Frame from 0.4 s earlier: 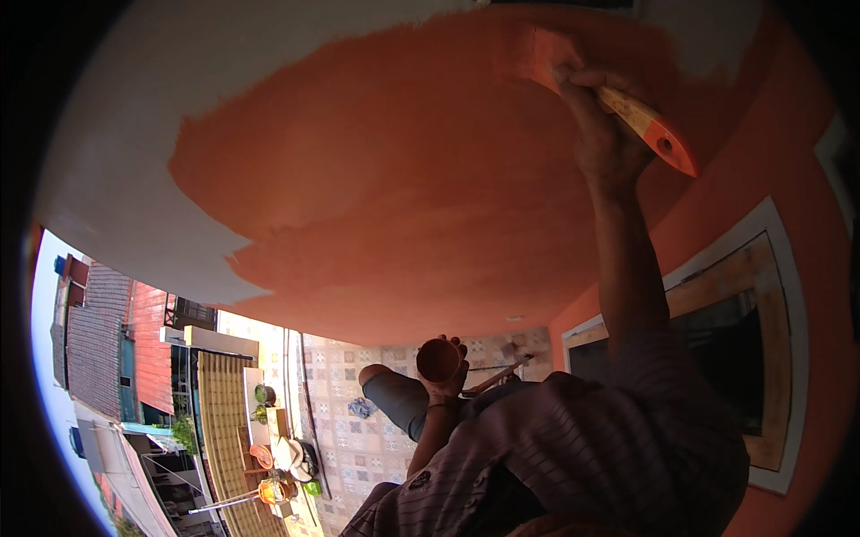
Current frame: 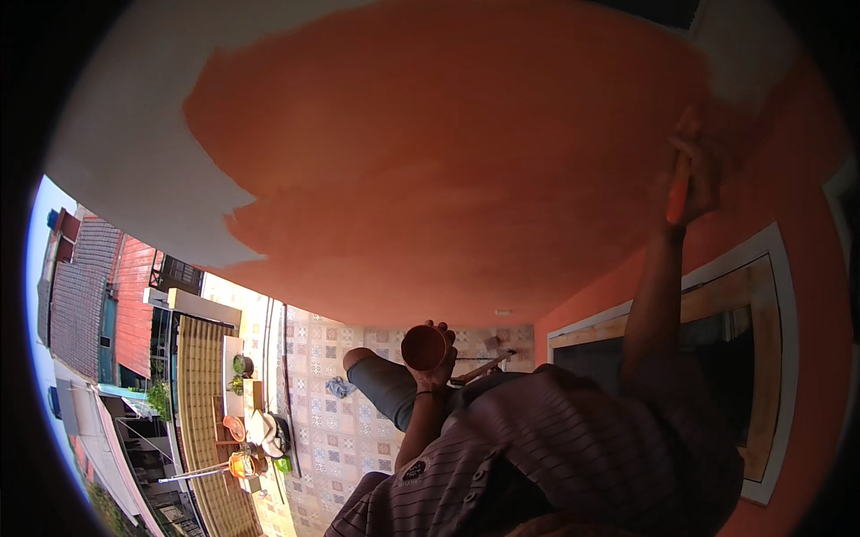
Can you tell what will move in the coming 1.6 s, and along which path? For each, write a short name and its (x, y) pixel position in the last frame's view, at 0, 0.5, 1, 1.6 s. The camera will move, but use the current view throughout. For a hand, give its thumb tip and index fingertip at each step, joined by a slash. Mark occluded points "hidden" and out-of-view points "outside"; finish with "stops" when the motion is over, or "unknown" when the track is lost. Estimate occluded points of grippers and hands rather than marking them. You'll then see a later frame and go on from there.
paintbrush with orange and yellow handle: (684, 164) (467, 198) (303, 193) (311, 230)
small round paint cup: (423, 348) (422, 353) (427, 367) (431, 358)
left hand: (404, 337)/(427, 323) (400, 343)/(423, 324) (397, 356)/(416, 335) (395, 357)/(412, 334)
right hand: (678, 137)/(679, 135) (458, 183)/(459, 181) (294, 183)/(291, 190) (299, 216)/(299, 222)

